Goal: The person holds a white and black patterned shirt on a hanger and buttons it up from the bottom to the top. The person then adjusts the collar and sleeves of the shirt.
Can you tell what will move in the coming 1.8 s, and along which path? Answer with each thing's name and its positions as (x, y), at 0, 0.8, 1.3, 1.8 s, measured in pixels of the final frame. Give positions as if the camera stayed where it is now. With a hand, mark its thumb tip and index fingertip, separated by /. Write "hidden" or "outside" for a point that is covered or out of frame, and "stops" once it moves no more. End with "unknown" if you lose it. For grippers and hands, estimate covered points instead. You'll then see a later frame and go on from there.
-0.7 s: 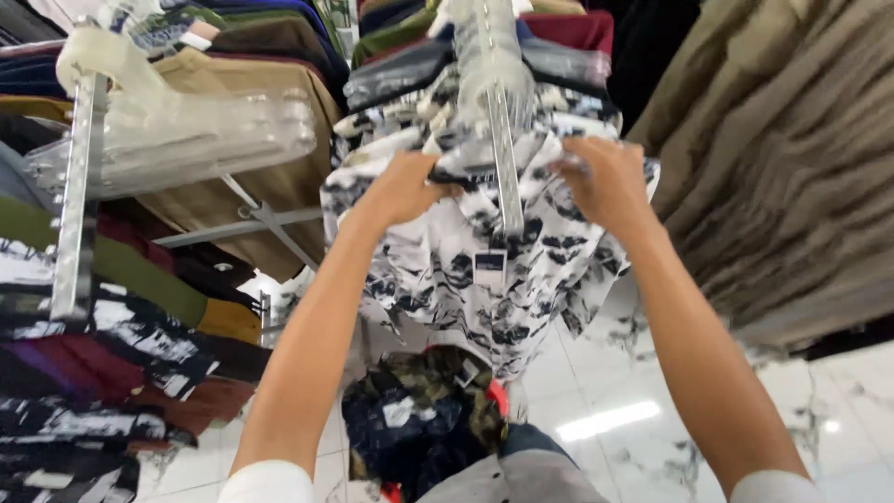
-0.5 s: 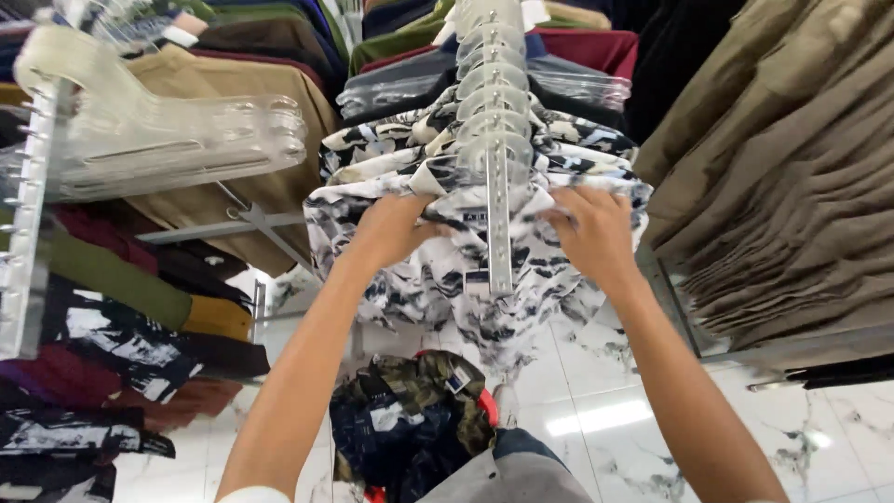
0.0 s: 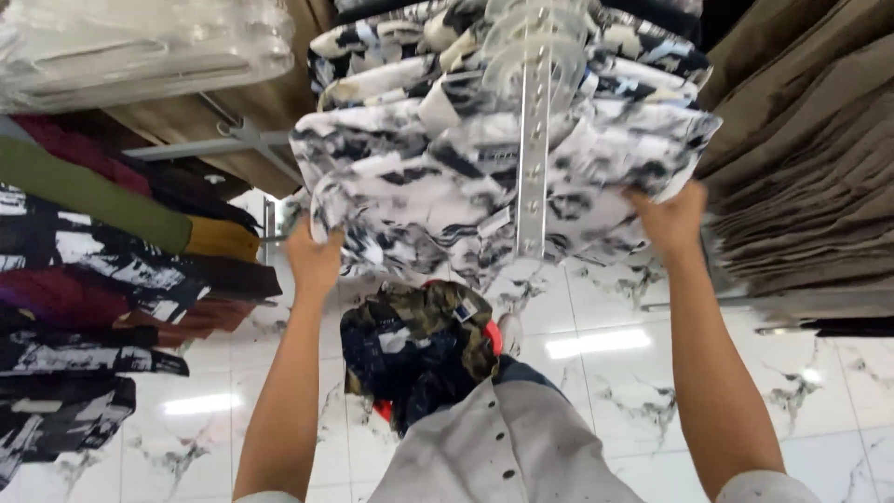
left hand: (337, 229)/(331, 219) (387, 412)/(380, 419) (375, 288)/(381, 273) (506, 213)/(483, 126)
right hand: (629, 193)/(643, 176) (620, 361)/(615, 357) (604, 302)/(612, 276) (636, 148)/(634, 116)

